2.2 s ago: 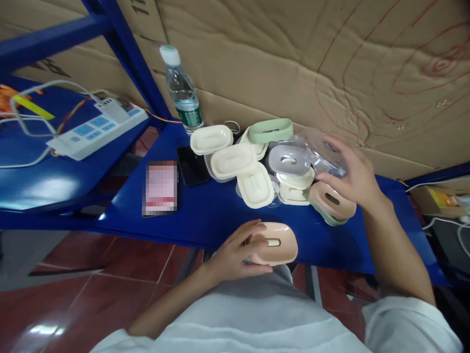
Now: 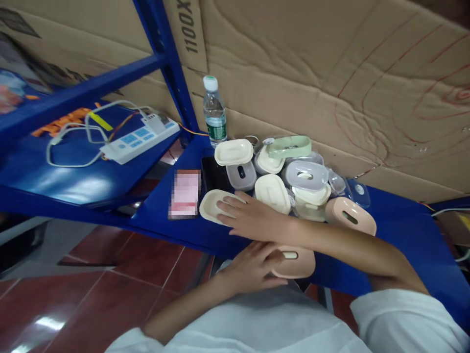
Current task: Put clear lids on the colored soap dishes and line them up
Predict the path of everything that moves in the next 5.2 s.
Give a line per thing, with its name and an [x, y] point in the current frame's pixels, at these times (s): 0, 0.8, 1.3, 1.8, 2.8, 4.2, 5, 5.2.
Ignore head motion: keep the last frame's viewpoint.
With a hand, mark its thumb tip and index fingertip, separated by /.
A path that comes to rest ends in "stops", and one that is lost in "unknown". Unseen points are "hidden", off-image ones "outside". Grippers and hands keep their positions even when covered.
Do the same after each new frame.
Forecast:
pink soap dish: [292, 261] [292, 256] [342, 242] [347, 161] [335, 172] stops
cream soap dish tray: [220, 206] [227, 211] [227, 211] [227, 211] [229, 214] [309, 273] [242, 219] [235, 214]
cream soap dish tray: hidden hidden [295, 266] [296, 266] [292, 266] [301, 237] [303, 244] [303, 244]
left hand: [288, 290]/[286, 263] [288, 280]/[295, 252] [281, 264]/[287, 250] [281, 258]/[288, 251] [235, 234]/[239, 227] [295, 300]/[303, 302] [242, 243]/[248, 239] [236, 241]/[243, 236]
right hand: [228, 235]/[218, 222] [297, 279]/[289, 258] [347, 271]/[350, 257] [355, 163]/[345, 161] [307, 277]/[299, 273] [325, 256]/[312, 243] [316, 252]/[308, 241] [315, 252]/[307, 242]

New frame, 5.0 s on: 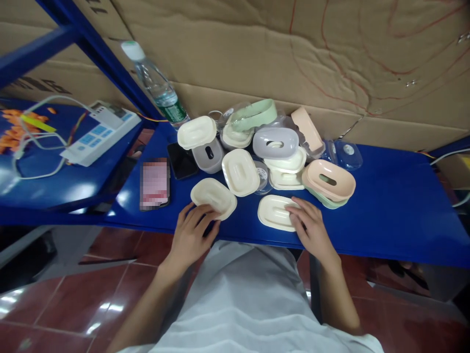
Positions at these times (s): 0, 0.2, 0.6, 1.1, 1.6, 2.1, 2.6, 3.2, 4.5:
pink soap dish: [329, 179] [329, 179] [329, 179] [329, 179] [329, 179] [329, 179] [329, 179] [328, 180] [270, 211]
cream soap dish tray: [213, 198] [201, 193] [195, 116] [219, 116] [220, 123] [222, 126] stops
cream soap dish tray: [280, 213] [280, 213] [280, 213] [279, 212] [280, 213] [279, 213] [279, 213] [273, 220] hidden
green soap dish: [330, 201] [330, 201] [330, 201] [330, 201] [330, 201] [330, 201] [330, 201] [330, 201] [326, 210]
left hand: [215, 221]/[220, 216] [205, 219]/[209, 213] [175, 136]/[188, 132] [216, 125]/[212, 121] [221, 142]/[222, 130] [227, 150]/[220, 134] [225, 159]/[213, 133] [257, 233]/[266, 235] [252, 229]/[256, 211]
right hand: [293, 218]/[285, 209] [292, 218]/[285, 210] [292, 217]/[285, 209] [291, 218]/[285, 209] [292, 218]/[285, 209] [292, 219]/[285, 210] [288, 221]/[284, 209] [320, 201]/[332, 183] [311, 228]/[320, 210]

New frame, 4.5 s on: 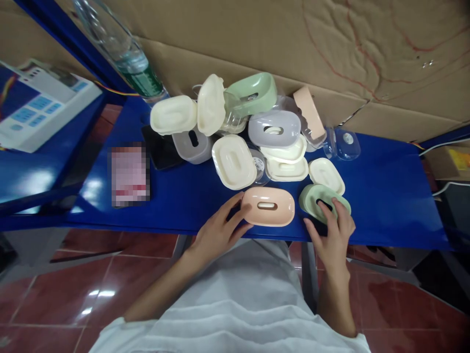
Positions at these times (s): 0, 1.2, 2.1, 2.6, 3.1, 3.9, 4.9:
pink soap dish: [268, 206] [267, 211] [264, 211] [261, 205] [258, 207] [255, 213] [259, 223]
clear lid with sticker: [258, 167] [258, 167] [258, 167] [258, 167] [257, 167] [298, 205] [263, 219]
green soap dish: [325, 203] [340, 187] stops
left hand: [248, 224]/[252, 206] [254, 231]/[253, 218] [249, 226]/[251, 210] [247, 222]/[249, 206] [248, 225]/[248, 219] [244, 231]/[242, 229] [249, 245]/[253, 208]
right hand: [307, 220]/[318, 203] [280, 231]/[279, 215] [267, 199]/[265, 175] [255, 185]/[260, 159] [269, 198]/[272, 174] [299, 223]/[306, 201] [279, 242]/[267, 229]

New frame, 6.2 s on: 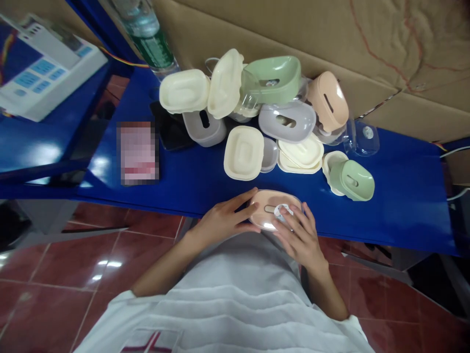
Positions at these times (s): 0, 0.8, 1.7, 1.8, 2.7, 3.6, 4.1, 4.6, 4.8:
pink soap dish: [275, 211] [318, 218] [410, 193] stops
lavender soap dish: [287, 120] [287, 120] [287, 120] [287, 120] [301, 197] [262, 202] [269, 206] [266, 201] [264, 204]
clear lid with sticker: [248, 101] [248, 101] [248, 101] [248, 101] [248, 101] [248, 101] [248, 101] [248, 101] [251, 110]
clear lid with sticker: [277, 209] [320, 218] [414, 192] stops
cream soap dish tray: [244, 153] [244, 153] [245, 151] [245, 154] [263, 201] hidden hidden hidden hidden
left hand: [258, 229]/[262, 205] [257, 222]/[264, 198] [246, 193]/[252, 173] [244, 190]/[247, 175] [246, 217]/[253, 200] [251, 220]/[250, 211] [250, 218]/[255, 212] [250, 213]/[255, 206] [249, 216]/[254, 208]
right hand: [278, 231]/[271, 225] [317, 236]/[334, 221] [293, 204]/[292, 183] [282, 197]/[274, 178] [313, 222]/[306, 214] [271, 225]/[262, 218] [298, 174]/[301, 159] [263, 152]/[270, 132] [239, 119]/[251, 102]

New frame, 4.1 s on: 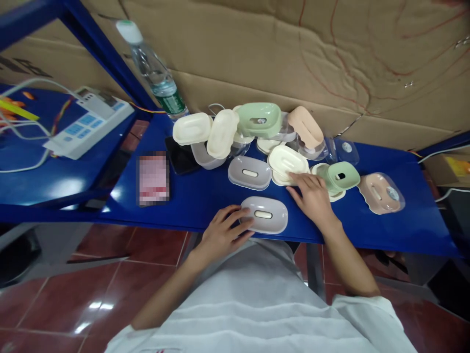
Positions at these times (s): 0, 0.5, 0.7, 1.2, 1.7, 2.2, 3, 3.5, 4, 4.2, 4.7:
lavender soap dish: [264, 215] [262, 210] [261, 213] [260, 212] [262, 208] [270, 218] [260, 219] [261, 215] [389, 206] [437, 222] [408, 209]
clear lid with sticker: [242, 141] [242, 141] [245, 140] [295, 194] [304, 220] [273, 216] [261, 216] [262, 213] [391, 204] [439, 220] [410, 207]
left hand: [249, 230]/[253, 223] [249, 226]/[253, 218] [248, 228]/[253, 220] [247, 227]/[252, 220] [247, 225]/[253, 216] [251, 231]/[253, 216] [250, 237]/[259, 218] [251, 232]/[260, 212] [250, 225]/[257, 208] [250, 224]/[257, 209] [251, 222]/[256, 214]
right hand: [289, 187]/[290, 173] [256, 170]/[260, 154] [235, 146]/[244, 133] [315, 201]/[320, 194] [296, 235]/[304, 210] [274, 238]/[277, 213] [270, 239]/[265, 222] [268, 234]/[270, 212] [366, 222]/[415, 214] [400, 224]/[453, 229] [379, 219]/[437, 220]

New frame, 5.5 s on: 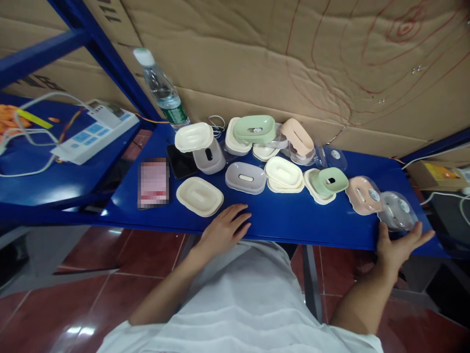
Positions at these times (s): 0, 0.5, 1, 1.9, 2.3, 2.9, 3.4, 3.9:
pink soap dish: [297, 136] [297, 136] [297, 136] [297, 136] [297, 136] [297, 136] [297, 136] [309, 145]
cream soap dish tray: [200, 196] [205, 196] [260, 218] [256, 212] [255, 212] [255, 212] [260, 215] [260, 214]
left hand: [248, 223]/[252, 215] [209, 217]/[213, 211] [245, 227]/[254, 217] [246, 226]/[246, 216] [246, 226]/[246, 216] [246, 226]/[246, 216] [246, 228]/[249, 220] [246, 229]/[250, 210]
right hand: [370, 224]/[418, 222] [369, 223]/[377, 217] [299, 217]/[293, 208] [291, 210]/[286, 203] [291, 210]/[287, 203] [319, 167]/[311, 159] [303, 158]/[313, 137] [308, 175]/[307, 161]

